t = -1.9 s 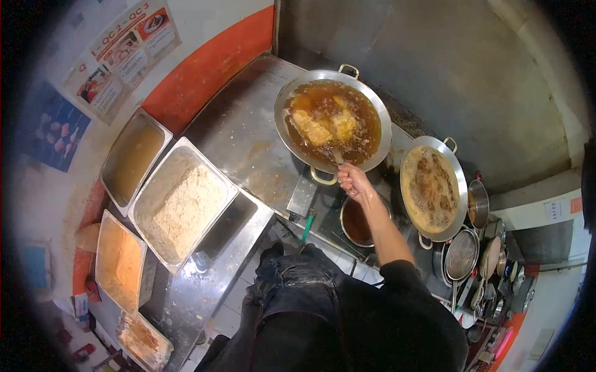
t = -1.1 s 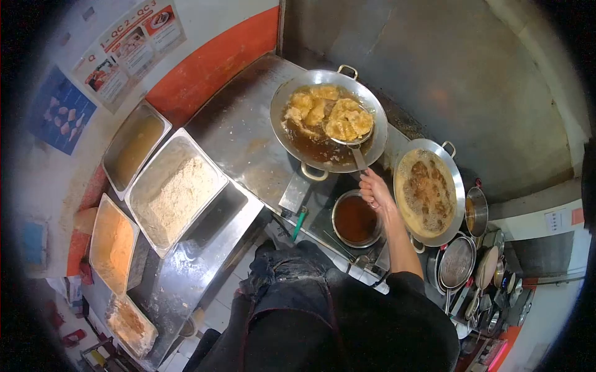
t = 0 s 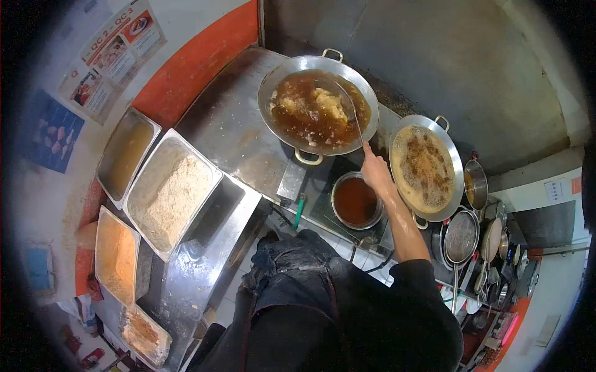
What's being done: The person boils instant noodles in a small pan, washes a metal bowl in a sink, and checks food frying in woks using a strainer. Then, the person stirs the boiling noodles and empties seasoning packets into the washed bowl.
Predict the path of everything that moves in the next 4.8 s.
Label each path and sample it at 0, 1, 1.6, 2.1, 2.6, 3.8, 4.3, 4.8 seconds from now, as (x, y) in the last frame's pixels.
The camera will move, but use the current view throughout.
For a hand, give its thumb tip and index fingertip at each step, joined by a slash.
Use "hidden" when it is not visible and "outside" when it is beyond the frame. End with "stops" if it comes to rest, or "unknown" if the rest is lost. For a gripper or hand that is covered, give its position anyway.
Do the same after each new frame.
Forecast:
round mesh skimmer strainer: (341, 102) (370, 89) (316, 112) (324, 101) (348, 103) (354, 103) (410, 125) (471, 180)
right hand: (370, 167)/(369, 142) (387, 139)/(390, 124) (337, 146)/(332, 142) (335, 143)/(335, 139) (362, 154)/(359, 143) (371, 186)/(376, 166) (410, 200)/(408, 192) (462, 221)/(471, 211)

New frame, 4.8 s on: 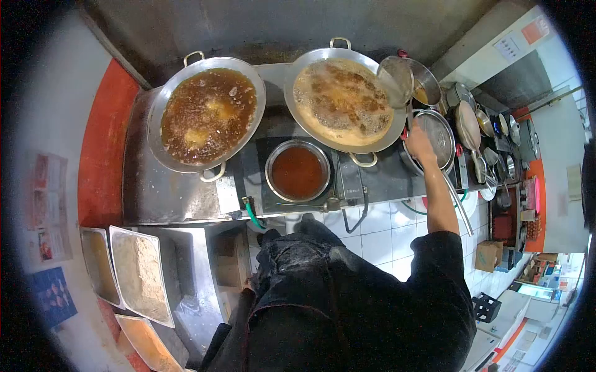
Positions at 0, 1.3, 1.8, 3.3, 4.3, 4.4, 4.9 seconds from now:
round mesh skimmer strainer: (397, 84) (341, 109) (367, 110) (356, 99) (365, 115) (356, 114) (356, 100)
right hand: (412, 133)/(418, 117) (358, 145)/(357, 144) (379, 159)/(376, 148) (395, 162)/(393, 132) (380, 154)/(375, 151) (371, 153)/(368, 150) (365, 142)/(366, 142)

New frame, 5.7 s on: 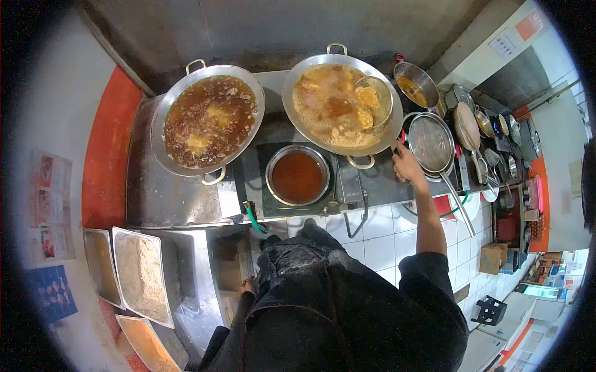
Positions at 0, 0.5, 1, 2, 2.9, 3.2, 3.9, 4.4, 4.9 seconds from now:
round mesh skimmer strainer: (372, 104) (374, 87) (376, 75) (246, 96) (230, 103) (234, 90) (217, 87) (242, 99) (291, 183)
left hand: (259, 279)/(260, 277) (254, 277)/(256, 277) (246, 282)/(250, 282) (263, 303)/(266, 302) (258, 299)/(261, 298) (261, 299)/(264, 298) (257, 298)/(259, 296) (248, 298)/(250, 296) (251, 294)/(254, 292)
right hand: (395, 157)/(395, 140) (410, 153)/(408, 130) (399, 156)/(398, 133) (257, 137)/(252, 123) (241, 148)/(241, 132) (249, 131)/(247, 116) (262, 125)/(244, 106) (255, 187)/(260, 166) (312, 258)/(313, 239)

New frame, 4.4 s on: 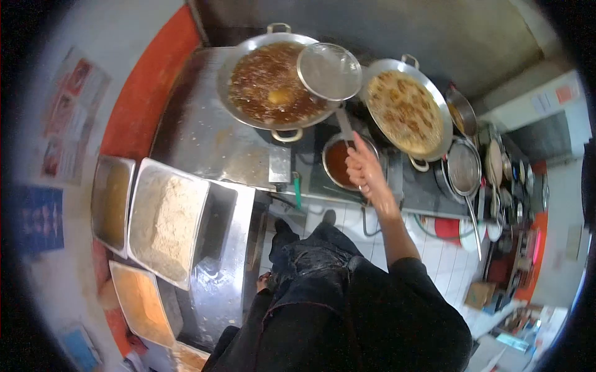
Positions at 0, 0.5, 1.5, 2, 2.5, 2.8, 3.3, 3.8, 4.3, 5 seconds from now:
round mesh skimmer strainer: (330, 73) (348, 166) (363, 165) (363, 165) hidden hidden hidden hidden hidden hidden
metal serving spoon: hidden hidden (504, 212) (504, 212) (504, 212) (504, 212) (504, 212) (509, 208) (531, 187) (524, 174)
left hand: (264, 272)/(266, 270) (273, 268)/(275, 267) (432, 267)/(424, 267) (474, 269)/(468, 270) (498, 258)/(493, 260) (504, 240)/(500, 240) (510, 225)/(508, 226) (511, 213)/(509, 214) (526, 205)/(523, 204) (525, 194)/(523, 192)
right hand: (353, 153)/(355, 136) (367, 237)/(367, 221) (435, 335)/(432, 335) (454, 324)/(452, 323) (513, 263)/(512, 261) (523, 250)/(522, 249) (522, 224)/(521, 224) (523, 225)/(522, 222) (534, 199)/(533, 195) (529, 181)/(527, 177)

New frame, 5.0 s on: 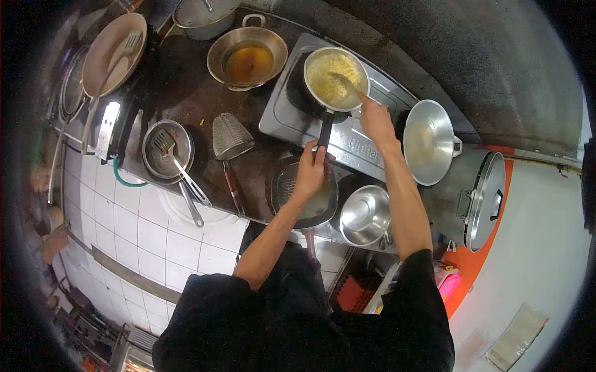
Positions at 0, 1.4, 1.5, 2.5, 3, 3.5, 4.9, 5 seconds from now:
metal serving spoon: (345, 84) (349, 85) (344, 87) (353, 85) (346, 95) (263, 186) (258, 184) (258, 184)
clear sauce and oil sachet: (397, 222) (397, 222) (397, 222) (397, 222) (397, 222) (397, 222) (402, 219) (409, 227)
left hand: (324, 148)/(323, 142) (321, 147)/(320, 141) (320, 147)/(319, 141) (317, 155)/(317, 148) (315, 161)/(313, 151) (237, 209)/(236, 206) (392, 269)/(392, 263) (394, 265)/(393, 258)
right hand: (370, 110)/(362, 94) (371, 108)/(365, 96) (371, 111)/(365, 98) (372, 111)/(367, 100) (366, 118)/(364, 104) (271, 212)/(273, 201) (399, 222)/(402, 222) (407, 230)/(406, 231)

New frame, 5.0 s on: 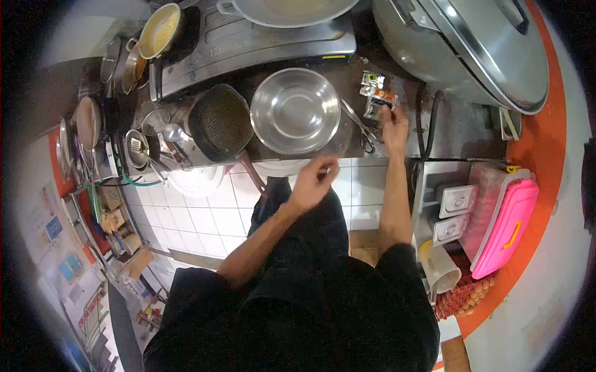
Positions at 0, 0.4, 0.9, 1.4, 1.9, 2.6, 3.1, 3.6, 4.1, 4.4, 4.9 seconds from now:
clear sauce and oil sachet: (381, 102) (317, 158) (337, 141) (368, 139) (370, 142) (363, 144) (298, 129) (288, 126) (285, 126) (291, 129) (284, 123)
metal kitchen scissors: (360, 128) (362, 128) (375, 157) (378, 183) (378, 179) (377, 163) (360, 135) stops
left hand: (338, 169)/(337, 157) (320, 149)/(324, 142) (343, 144)/(335, 125) (372, 142)/(362, 123) (369, 127)/(367, 122) (363, 124)/(364, 127) (291, 125)/(295, 122) (283, 124)/(288, 119) (281, 125)/(288, 126) (289, 126)/(295, 126) (284, 123)/(291, 123)
right hand: (381, 109)/(385, 111) (369, 145)/(373, 138) (367, 173)/(374, 156) (358, 200)/(370, 193) (363, 192)/(373, 194) (361, 169)/(370, 176) (346, 147)/(357, 132) (296, 128)/(304, 121) (282, 130)/(289, 128) stops

